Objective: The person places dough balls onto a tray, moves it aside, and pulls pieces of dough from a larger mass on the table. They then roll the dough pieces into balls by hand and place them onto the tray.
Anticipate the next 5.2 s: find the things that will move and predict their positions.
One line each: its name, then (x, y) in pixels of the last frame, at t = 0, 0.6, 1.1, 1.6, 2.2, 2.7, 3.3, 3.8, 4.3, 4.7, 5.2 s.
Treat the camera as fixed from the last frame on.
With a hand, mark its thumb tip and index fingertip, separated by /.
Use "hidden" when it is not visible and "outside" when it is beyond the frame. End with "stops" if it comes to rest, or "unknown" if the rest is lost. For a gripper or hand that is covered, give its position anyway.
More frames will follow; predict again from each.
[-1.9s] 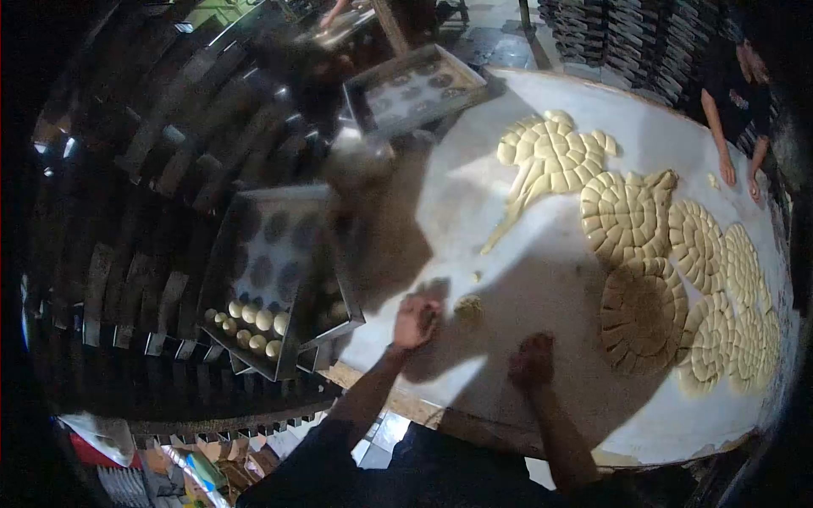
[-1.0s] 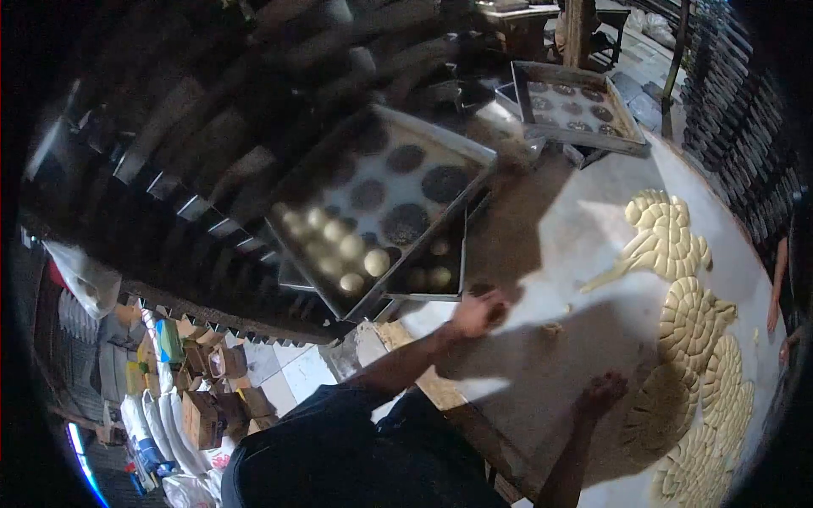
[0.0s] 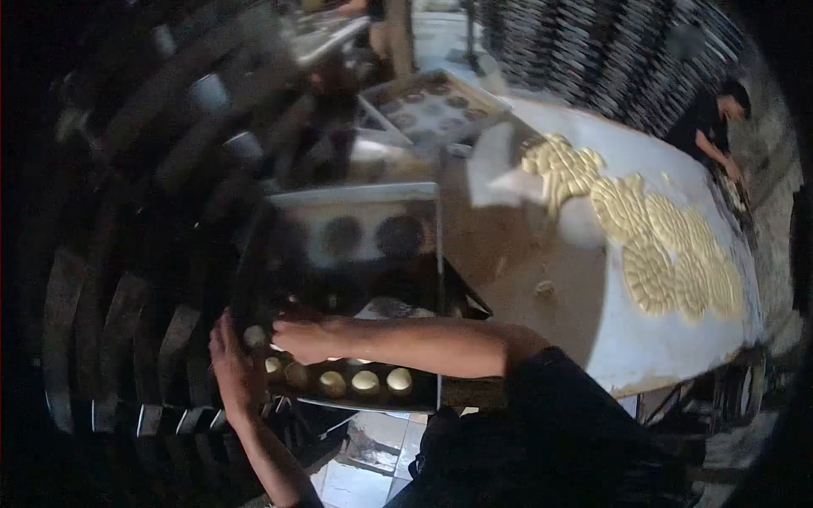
dough ball: hidden hidden hidden hidden (552, 347) (516, 393) hidden hidden hidden (531, 395) hidden
dough ball: hidden hidden hidden hidden (560, 351) (610, 365) hidden hidden hidden hidden hidden
left hand: (258, 343)/(232, 313) (558, 177)/(554, 173) (499, 150)/(490, 151) (511, 185)/(488, 193) (568, 351)/(554, 347) (521, 370)/(515, 362) (521, 333)/(517, 326) (539, 305)/(537, 299) (555, 375)/(553, 350) (540, 393)/(537, 385) (511, 370)/(507, 356)
right hand: (302, 350)/(291, 342) (625, 340)/(626, 339) (623, 347)/(625, 350) (614, 355)/(617, 359) (565, 360)/(552, 355) (616, 360)/(621, 359) (605, 330)/(609, 320) (611, 301)/(613, 298) (547, 368)/(539, 368) (539, 346)/(543, 345) (585, 365)/(586, 354)

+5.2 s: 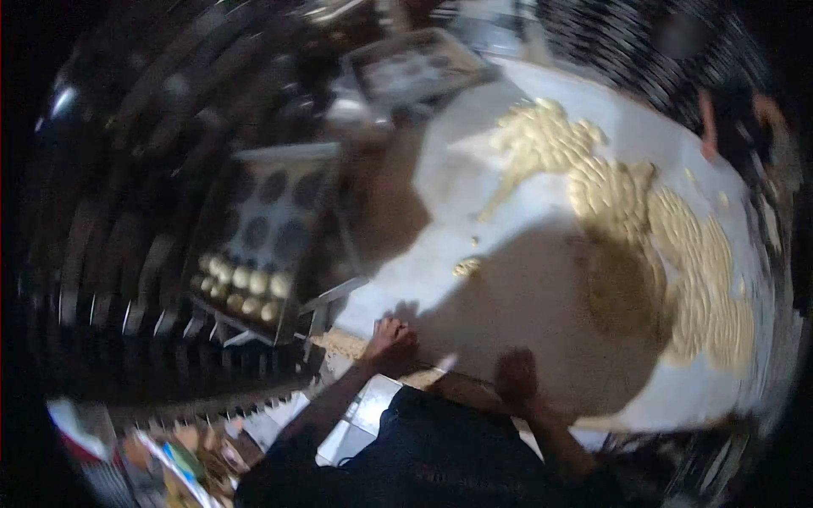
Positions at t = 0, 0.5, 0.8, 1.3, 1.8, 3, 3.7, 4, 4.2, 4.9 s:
dough ball: hidden hidden hidden (333, 285) (287, 248) stops
dough ball: hidden hidden hidden hidden hidden (494, 192) (475, 297) (376, 351) (301, 354) (249, 197)
dough ball: hidden hidden hidden hidden hidden (530, 159) (499, 313) (504, 400) (547, 435) (659, 366)
left hand: (413, 342)/(413, 326) (427, 330)/(429, 324) (457, 321)/(462, 307) (263, 260)/(267, 240) (345, 359)/(344, 327) (501, 168)/(514, 176) (476, 305)/(465, 305) (379, 350)/(386, 343) (260, 326)/(289, 316) (181, 168)/(213, 152)
right hand: (499, 366)/(504, 354) (530, 347)/(539, 336) (510, 316)/(514, 314) (300, 283)/(304, 265) (457, 212)/(460, 202) (537, 158)/(533, 150) (500, 313)/(495, 322) (493, 397)/(499, 388) (541, 433)/(557, 417) (670, 361)/(667, 356)

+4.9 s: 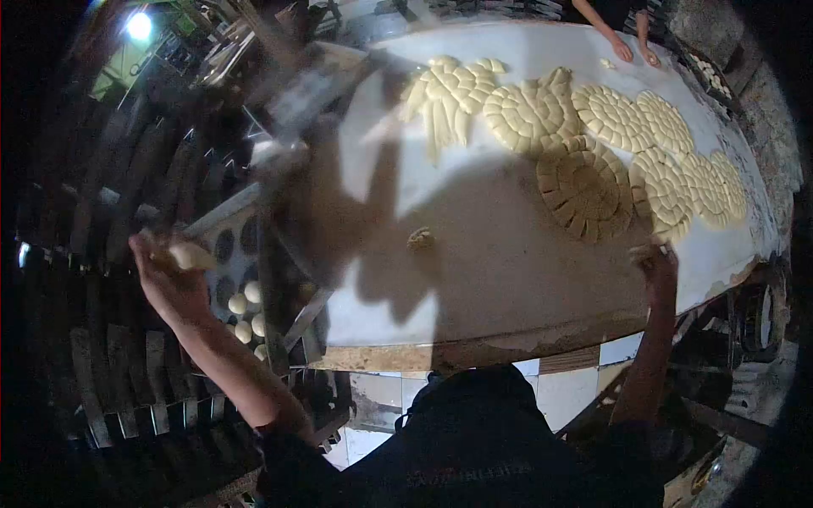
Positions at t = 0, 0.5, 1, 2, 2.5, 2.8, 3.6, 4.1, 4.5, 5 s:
dough ball: (189, 255) (399, 310) hidden hidden hidden hidden (475, 277) hidden hidden hidden
dough ball: (652, 246) (508, 320) hidden hidden hidden hidden hidden hidden hidden hidden
left hand: (129, 253)/(149, 231) (392, 294)/(392, 298) (394, 300)/(393, 290) (388, 252)/(385, 242) (392, 318)/(392, 310) (403, 310)/(403, 300) (474, 272)/(477, 262) (404, 289)/(390, 275) (403, 304)/(401, 297) (381, 278)/(375, 271)
right hand: (660, 237)/(656, 233) (520, 320)/(520, 308) (503, 294)/(505, 276) (492, 231)/(498, 222) (399, 205)/(399, 195) (439, 213)/(448, 209) (511, 246)/(514, 244) (517, 271)/(524, 259) (520, 279)/(522, 266) (510, 244)/(512, 237)

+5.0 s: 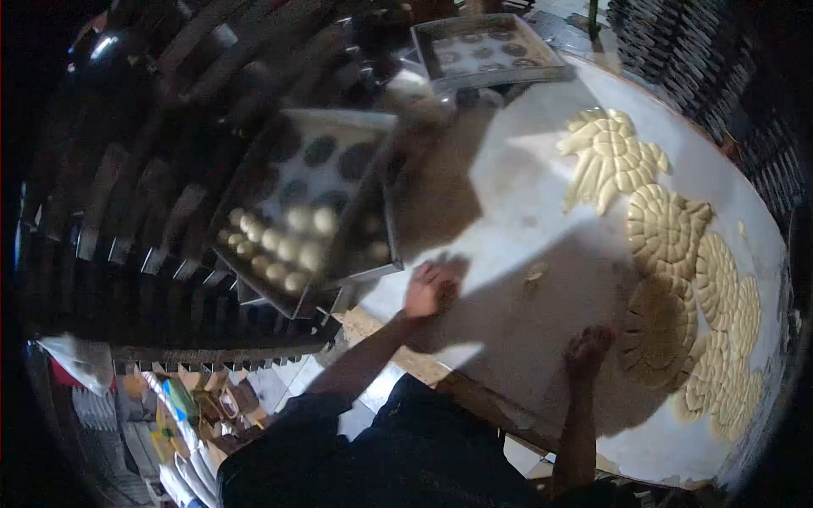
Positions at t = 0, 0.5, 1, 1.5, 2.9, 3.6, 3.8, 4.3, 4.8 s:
dough ball: hidden hidden hidden hidden hidden hidden hidden (590, 156) (556, 202)
dough ball: hidden hidden hidden hidden (575, 148) (566, 251) (558, 291) (599, 381) (618, 377)
left hand: (453, 285)/(453, 275) (343, 358)/(355, 332) (248, 211)/(250, 187) (555, 251)/(563, 234) (578, 142)/(584, 138) (504, 217)/(498, 219) (580, 234)/(582, 226) (596, 155)/(599, 150) (553, 206)/(549, 200)
right hand: (576, 334)/(581, 329) (574, 355)/(570, 358) (277, 227)/(279, 214) (553, 349)/(560, 349) (581, 332)/(582, 338) (569, 320)/(577, 316) (554, 299)/(556, 291) (599, 381)/(601, 379) (607, 374)/(622, 366)

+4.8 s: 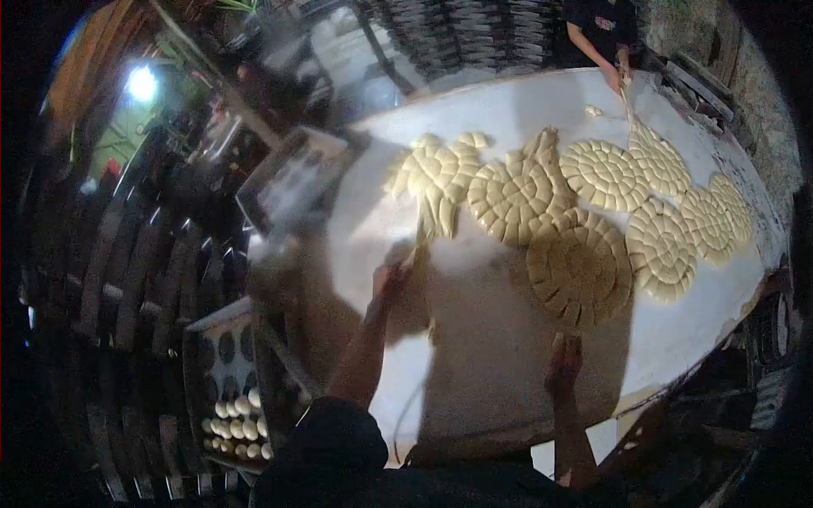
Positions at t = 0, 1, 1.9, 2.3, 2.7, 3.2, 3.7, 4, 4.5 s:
dough ball: (409, 260) hidden hidden hidden hidden (414, 412) hidden hidden hidden
dough ball: (567, 340) hidden hidden hidden (439, 416) (435, 412) hidden hidden hidden
left hand: (407, 265)/(404, 262) (428, 387)/(424, 377) (412, 380)/(412, 372) (394, 359)/(391, 352) (392, 421)/(395, 414) (426, 419)/(430, 410) (440, 393)/(431, 367) (394, 374)/(393, 368) (391, 373)/(388, 364)
right hand: (554, 348)/(564, 330) (475, 384)/(479, 370) (479, 374)/(483, 358) (488, 332)/(492, 325) (443, 401)/(435, 398) (431, 405)/(446, 406) (502, 388)/(511, 379) (506, 366)/(511, 355) (496, 342)/(502, 336)

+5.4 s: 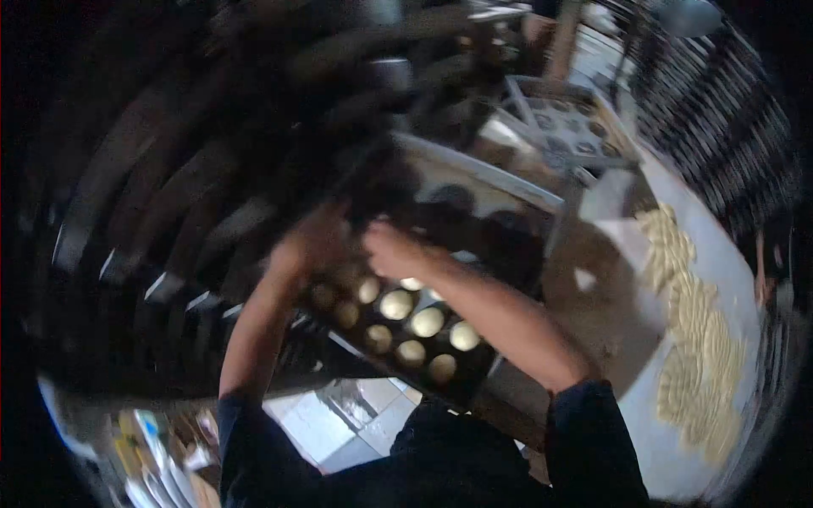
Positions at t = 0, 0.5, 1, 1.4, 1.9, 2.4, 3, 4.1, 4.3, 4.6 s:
dough ball: (328, 235) hidden hidden hidden hidden hidden hidden (344, 235) stops
long dough strip: hidden hidden (655, 215) (651, 211) (651, 201) (631, 185) (630, 345) (601, 318) (579, 346) (560, 359)
left hand: (337, 237)/(348, 210) (696, 261)/(688, 232) (668, 210)/(656, 202) (658, 212)/(653, 209) (649, 177)/(643, 175) (633, 156)/(625, 150) (663, 305)/(655, 281) (550, 342)/(535, 338) (504, 387)/(492, 387) (446, 425)/(446, 419)
right hand: (377, 259)/(372, 247) (618, 368)/(623, 366) (595, 417)/(597, 414) (598, 414)/(600, 413) (631, 382)/(634, 379) (642, 209)/(630, 203) (634, 352)/(623, 344) (609, 408)/(608, 407) (577, 430)/(576, 427) (531, 445)/(525, 440)

